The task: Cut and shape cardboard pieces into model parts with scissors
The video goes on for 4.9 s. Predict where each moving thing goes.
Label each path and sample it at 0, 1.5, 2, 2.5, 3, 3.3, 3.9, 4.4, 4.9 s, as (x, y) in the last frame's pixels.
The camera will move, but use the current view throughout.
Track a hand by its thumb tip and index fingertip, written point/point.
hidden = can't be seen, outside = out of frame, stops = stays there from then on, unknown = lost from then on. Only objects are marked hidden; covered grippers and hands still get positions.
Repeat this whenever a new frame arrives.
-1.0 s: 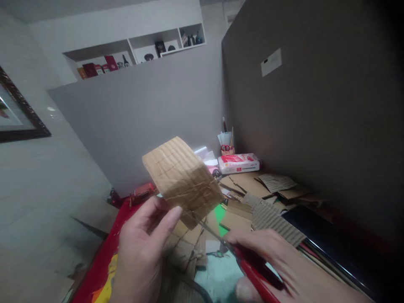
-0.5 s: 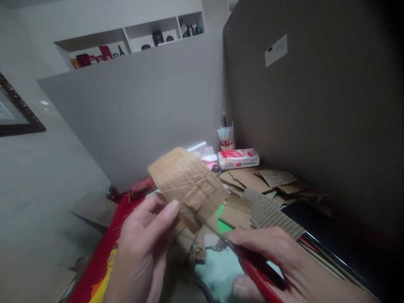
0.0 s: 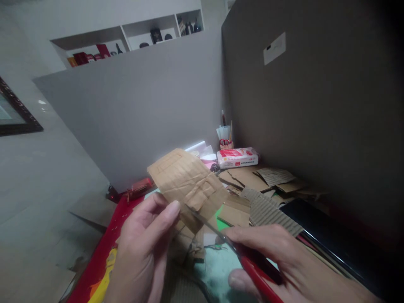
brown cardboard piece: (187, 188) (184, 185) (186, 188) (183, 184) (186, 187) (186, 186) (176, 187) (216, 205) (226, 207)
red-handled scissors: (235, 247) (236, 247) (236, 249) (236, 251) (237, 251) (238, 252) (235, 252) (259, 195) (260, 195)
left hand: (182, 192)/(184, 196) (178, 192)/(179, 188) (179, 192)/(178, 199) (177, 192)/(177, 189) (180, 195)/(179, 195) (182, 194)/(181, 187) (166, 192)/(163, 200) (214, 206)/(191, 192) (230, 232)/(224, 209)
right hand: (227, 271)/(232, 276) (229, 269)/(227, 275) (233, 274)/(231, 278) (232, 270)/(231, 279) (238, 261)/(237, 280) (236, 274)/(238, 287) (231, 265)/(227, 272) (237, 199)/(233, 189) (233, 212)/(243, 192)

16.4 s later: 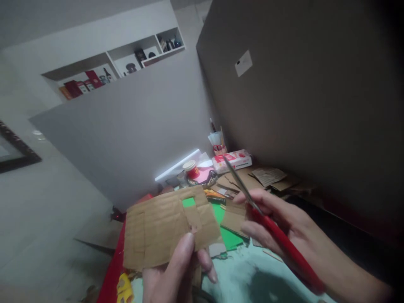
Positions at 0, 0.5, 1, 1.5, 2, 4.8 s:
brown cardboard piece: hidden (177, 240) (233, 243) outside (182, 297) outside
red-handled scissors: (259, 215) (248, 232) (273, 190) (228, 234) (231, 242) hidden
right hand: (234, 220)/(236, 215) (224, 260)/(225, 236) (249, 195)/(240, 192) (211, 257)/(212, 239) (215, 263)/(219, 247) unknown

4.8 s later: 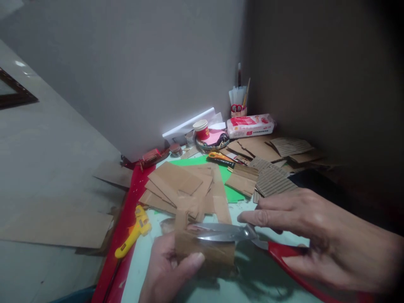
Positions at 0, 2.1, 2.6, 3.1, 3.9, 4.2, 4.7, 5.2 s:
brown cardboard piece: (205, 244) (212, 242) (213, 240) (196, 248) (216, 258) (223, 233) (223, 233) (188, 209)
red-handled scissors: hidden hidden hidden (266, 198) (236, 207) (247, 189) (248, 191) (243, 189)
left hand: (204, 247)/(209, 232) (214, 242)/(217, 228) (214, 238)/(215, 225) (184, 224)/(191, 216) (193, 215)/(205, 221) (216, 228)/(219, 218) (218, 230)/(220, 223) (189, 219)/(192, 211)

